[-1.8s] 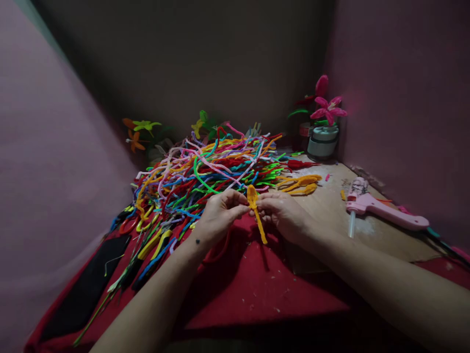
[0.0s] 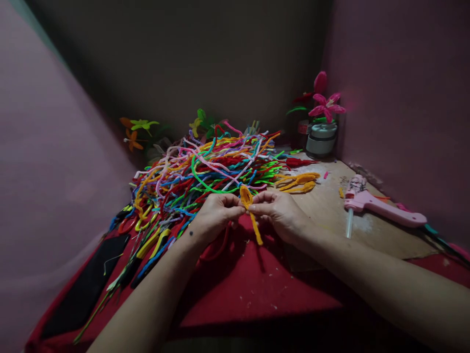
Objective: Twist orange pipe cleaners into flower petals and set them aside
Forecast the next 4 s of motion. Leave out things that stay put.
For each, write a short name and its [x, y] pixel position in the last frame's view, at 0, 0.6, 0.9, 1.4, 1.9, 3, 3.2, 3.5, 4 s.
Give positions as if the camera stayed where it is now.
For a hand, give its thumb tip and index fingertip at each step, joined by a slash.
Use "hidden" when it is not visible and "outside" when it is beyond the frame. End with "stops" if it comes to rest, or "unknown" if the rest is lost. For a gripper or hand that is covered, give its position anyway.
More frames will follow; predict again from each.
orange pipe cleaner petal: [250, 211] [252, 212] [252, 213] [254, 217] [249, 214] [250, 215] [249, 217] [248, 216] [249, 222]
left hand: [249, 212]/[246, 214] [253, 203]/[253, 205] [251, 204]/[253, 209] [248, 210]/[251, 216] [249, 204]/[248, 210] [250, 204]/[255, 197] [250, 205]/[254, 201] [250, 203]/[251, 203] [254, 206]/[252, 210]
right hand: [248, 208]/[254, 206] [252, 206]/[255, 208] [254, 209]/[257, 210] [257, 212]/[255, 216] [253, 208]/[253, 218] [246, 210]/[248, 216] [246, 211]/[249, 218] [247, 213]/[247, 219] [252, 218]/[253, 224]

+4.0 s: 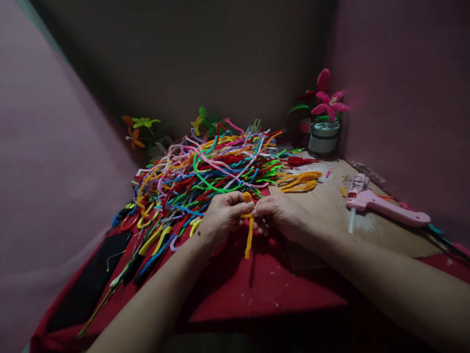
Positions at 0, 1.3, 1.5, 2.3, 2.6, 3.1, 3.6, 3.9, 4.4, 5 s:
orange pipe cleaner petal: [251, 220] [254, 218] [255, 218] [257, 215] [257, 206] [254, 207] [253, 206] [259, 199] [254, 205] [261, 199]
left hand: [256, 204]/[254, 208] [249, 197]/[251, 204] [249, 198]/[253, 204] [248, 194]/[251, 201] [254, 201]/[251, 203] [253, 199]/[251, 202] [252, 200]/[249, 205] [255, 209]/[258, 214] stops
right hand: [254, 216]/[255, 222] [250, 227]/[250, 222] [250, 222]/[251, 223] [250, 208]/[259, 215] [253, 198]/[254, 201] [254, 201]/[256, 203] [255, 207]/[261, 211] [256, 204]/[260, 205] [255, 200]/[254, 204] [256, 205]/[262, 206]

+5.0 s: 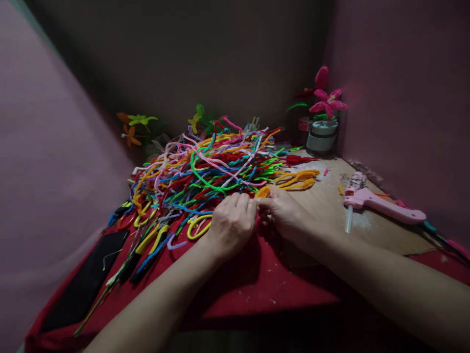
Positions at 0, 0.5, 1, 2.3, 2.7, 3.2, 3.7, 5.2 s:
orange pipe cleaner petal: [259, 197] [252, 200] [259, 197] [254, 197] [252, 199] [241, 181] [295, 172] [300, 164]
left hand: [254, 208]/[252, 214] [249, 201]/[256, 209] [256, 209]/[257, 208] [257, 204]/[255, 209] [257, 204]/[250, 212] [246, 189]/[244, 194] [292, 172]/[293, 175] [290, 171]/[290, 172]
right hand: [254, 204]/[261, 204] [252, 194]/[255, 199] [254, 199]/[263, 202] [254, 199]/[256, 200] [257, 193]/[253, 197] [255, 195]/[254, 195] [237, 258]/[244, 259] [237, 254]/[241, 253]

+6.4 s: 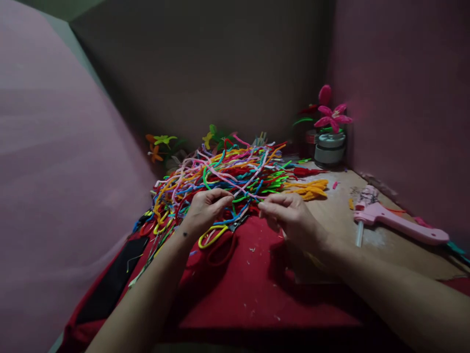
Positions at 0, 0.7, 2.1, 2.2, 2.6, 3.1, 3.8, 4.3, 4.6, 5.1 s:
left hand: [233, 198]/[234, 201] [229, 218]/[232, 220] [234, 214]/[236, 218] stops
right hand: [259, 205]/[262, 219] [241, 275]/[252, 287] [231, 286]/[242, 289] [231, 284]/[242, 286] [230, 280]/[240, 281] [231, 279]/[242, 281] [231, 281]/[244, 286] stops

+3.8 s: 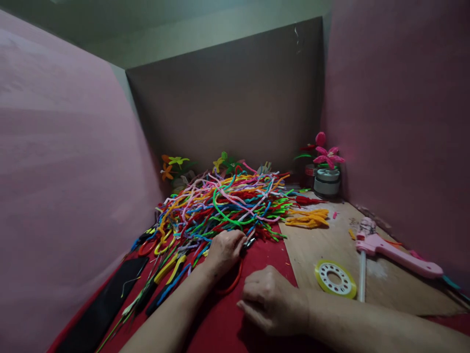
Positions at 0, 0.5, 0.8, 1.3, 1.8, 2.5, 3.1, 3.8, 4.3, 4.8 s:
left hand: [245, 239]/[246, 242] [243, 238]/[246, 241] [244, 238]/[246, 241] [245, 238]/[246, 241] [245, 237]/[245, 239] [245, 237]/[246, 240] [245, 239]/[244, 242] [254, 246]/[253, 249] unknown

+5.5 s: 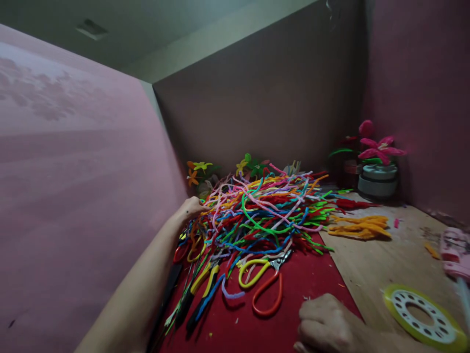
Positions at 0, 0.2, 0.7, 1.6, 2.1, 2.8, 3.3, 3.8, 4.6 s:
long orange pipe cleaner strands: hidden hidden hidden [208, 195] [204, 196] [189, 199] [178, 186] [196, 153] [216, 187]
left hand: [209, 210]/[203, 212] [212, 212]/[206, 213] [210, 201]/[206, 203] [202, 199]/[202, 200] [199, 201]/[199, 203] [176, 201]/[177, 202] [155, 189]/[157, 186] [170, 168]/[169, 166] [203, 208]/[205, 207]
right hand: [297, 336]/outside [296, 337]/outside [298, 336]/outside [300, 340]/outside [303, 339]/outside [302, 340]/outside [304, 348]/outside [303, 351]/outside [294, 229]/[285, 229]

